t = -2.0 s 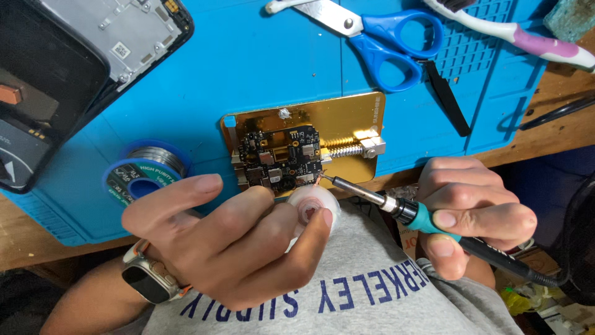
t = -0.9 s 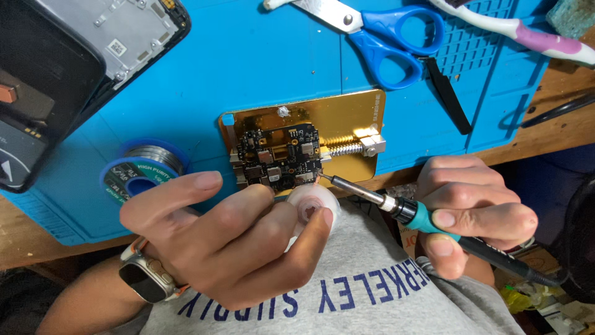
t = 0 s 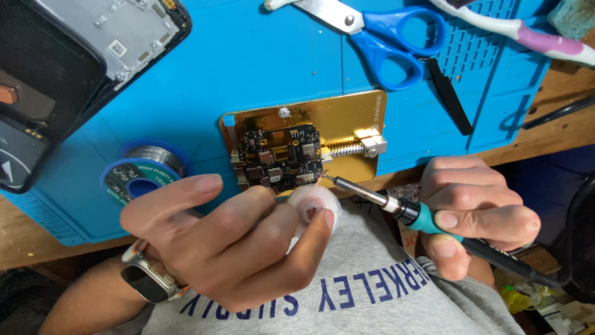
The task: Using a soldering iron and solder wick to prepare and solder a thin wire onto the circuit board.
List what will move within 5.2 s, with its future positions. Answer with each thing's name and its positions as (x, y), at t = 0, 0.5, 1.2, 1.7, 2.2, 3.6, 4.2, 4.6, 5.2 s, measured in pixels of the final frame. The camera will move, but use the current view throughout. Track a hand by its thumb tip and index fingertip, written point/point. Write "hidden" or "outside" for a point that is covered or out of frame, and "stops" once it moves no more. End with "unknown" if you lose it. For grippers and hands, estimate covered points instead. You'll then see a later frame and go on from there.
soldering iron with teal grip: (417, 217) (433, 219) (418, 216) (419, 216) (417, 215) (416, 215) (415, 217) (420, 218) (487, 202)
white solder wick spool: (313, 210) (315, 216) (312, 209) (315, 211) (315, 209) (316, 209) (317, 210) (317, 212) (215, 196)
left hand: (326, 222)/(322, 225) (329, 231)/(327, 232) (330, 218)/(320, 228) (328, 214)/(320, 226) (327, 213)/(323, 224) (331, 221)/(327, 222) (334, 219)/(328, 223) (334, 221)/(327, 227) (235, 178)/(199, 200)
right hand: (444, 237)/(460, 223) (461, 241)/(480, 223) (442, 236)/(461, 218) (443, 237)/(464, 222) (440, 236)/(459, 219) (443, 237)/(461, 220) (443, 238)/(461, 223) (451, 236)/(467, 218) (478, 226)/(509, 209)

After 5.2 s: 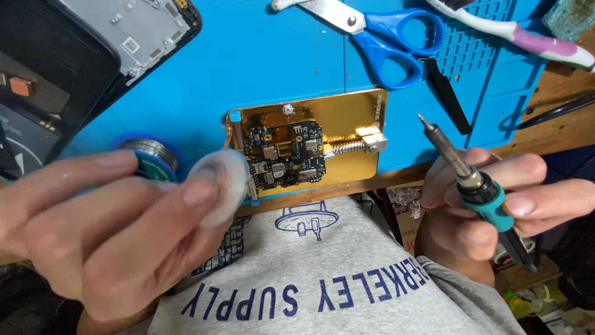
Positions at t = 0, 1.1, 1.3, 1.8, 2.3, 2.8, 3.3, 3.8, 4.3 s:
soldering iron with teal grip: (484, 196) (456, 215) (455, 213) (454, 218) (466, 207) (514, 187) (514, 185) (518, 188) (512, 187)
white solder wick spool: (219, 188) (165, 97) (177, 94) (201, 108) stops
blue spool of solder wire: (145, 160) (145, 160) (145, 160) (145, 160) (125, 178) (75, 195) (103, 195) stops
left hand: (238, 172)/(205, 190) (92, 59)/(134, 104) (115, 53)/(145, 115) (199, 147)/(141, 143) (172, 132)/(129, 118) outside/(249, 86) outside/(294, 92) outside/(288, 70) (191, 141)/(158, 144)
right hand: (476, 219)/(507, 203) (478, 248)/(497, 220) (480, 248)/(494, 218) (476, 250)/(490, 222) (492, 239)/(506, 213) (529, 225)/(555, 202) (526, 220)/(558, 200) (533, 225)/(563, 200) (528, 228)/(556, 202)

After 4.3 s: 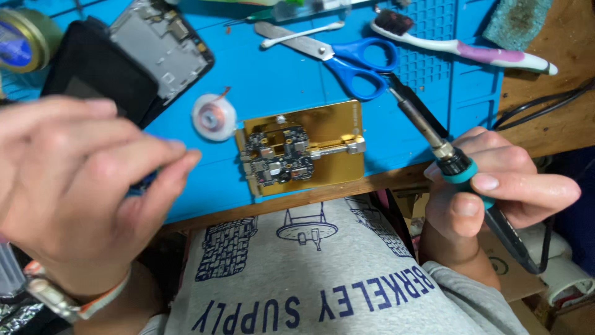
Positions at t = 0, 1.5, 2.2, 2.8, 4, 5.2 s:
soldering iron with teal grip: (457, 169) (572, 187) (549, 170) (531, 163) (505, 170) (499, 170)
black curved tweezers: (423, 110) hidden (169, 126) (221, 146) (250, 136) (245, 131)
left hand: (198, 138)/(174, 140) (446, 108)/(415, 112) (194, 132)/(179, 135) (235, 127)/(229, 134) (267, 103)/(265, 103) (273, 116)/(264, 100)
right hand: (470, 202)/(500, 181) (537, 243)/(576, 203) (522, 222)/(551, 187) (507, 218)/(526, 183) (492, 219)/(510, 182) (488, 217)/(499, 180)

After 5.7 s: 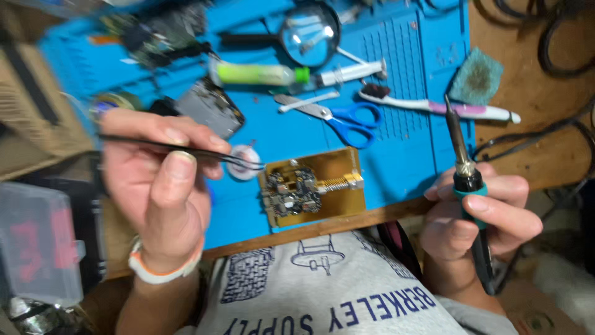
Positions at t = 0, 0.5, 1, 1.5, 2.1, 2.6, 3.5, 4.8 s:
soldering iron with teal grip: (470, 186) (470, 185) (471, 184) (471, 185) (470, 184) (477, 195) (469, 193) (456, 190)
black curved tweezers: (181, 150) (204, 165) (211, 154) (214, 157) (206, 185) (251, 241) (293, 250) (296, 246)
left hand: (187, 154)/(173, 141) (194, 164)/(206, 159) (203, 154)/(213, 151) (204, 156)/(213, 153) (205, 187)/(204, 182) (265, 243)/(245, 228) (299, 244)/(291, 242) (296, 244)/(301, 229)
right hand: (468, 230)/(479, 206) (470, 228)/(478, 202) (470, 225)/(479, 201) (469, 224)/(479, 202) (469, 228)/(483, 202) (471, 240)/(480, 212) (450, 230)/(473, 203) (442, 226)/(460, 204)

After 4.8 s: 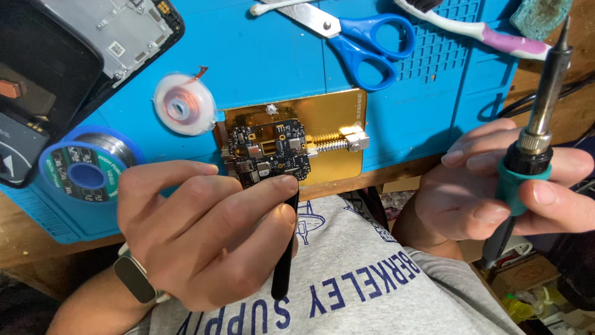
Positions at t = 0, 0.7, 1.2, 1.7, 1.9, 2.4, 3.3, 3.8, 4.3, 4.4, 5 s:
soldering iron with teal grip: (525, 168) (516, 177) (511, 177) (510, 177) (512, 177) (510, 178) (505, 179) (506, 154) (449, 158) (447, 157) (448, 145)
black curved tweezers: (287, 242) (279, 234) (279, 238) (287, 242) (286, 243) (270, 212) (254, 221) (295, 257) (328, 273) (330, 272) (326, 264)
left hand: (286, 237)/(294, 217) (297, 237)/(281, 203) (285, 237)/(284, 209) (281, 239)/(293, 218) (284, 234)/(293, 218) (293, 209)/(281, 182) (278, 212)/(268, 189) (270, 274)/(281, 271) (296, 307)/(320, 300) (297, 307)/(322, 300) (297, 287)/(317, 285)
right hand: (494, 215)/(528, 188) (492, 227)/(509, 189) (487, 225)/(496, 186) (483, 221)/(498, 182) (491, 224)/(500, 187) (489, 227)/(500, 189) (494, 225)/(498, 190) (456, 196)/(488, 188) (371, 230)/(466, 206) (372, 229)/(468, 206) (381, 213)/(471, 196)

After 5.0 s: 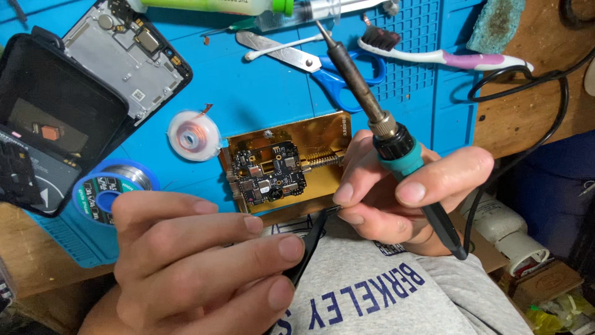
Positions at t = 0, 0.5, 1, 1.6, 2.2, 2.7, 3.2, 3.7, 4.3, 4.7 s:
soldering iron with teal grip: (399, 153) (406, 142) (401, 144) (393, 134) (374, 114) (440, 145) (445, 150) (445, 144) stops
black curved tweezers: (300, 261) (293, 250) (300, 255) (250, 251) (244, 248) (243, 197) (258, 167) (270, 169) stops
left hand: (275, 281)/(294, 280) (268, 273)/(286, 270) (271, 279)/(291, 274) (242, 288)/(233, 271) (233, 276)/(224, 264) (263, 202)/(259, 184) (277, 169)/(280, 154) (289, 165)/(291, 149) (287, 158)/(288, 148) (284, 156)/(290, 149)
right hand: (353, 216)/(419, 193) (349, 209)/(419, 186) (353, 210)/(421, 183) (339, 179)/(387, 170) (336, 163)/(361, 147) (411, 174)/(424, 173) (415, 166)/(441, 172) (423, 174)/(448, 174) (427, 185)/(447, 174) (427, 182)/(446, 176)

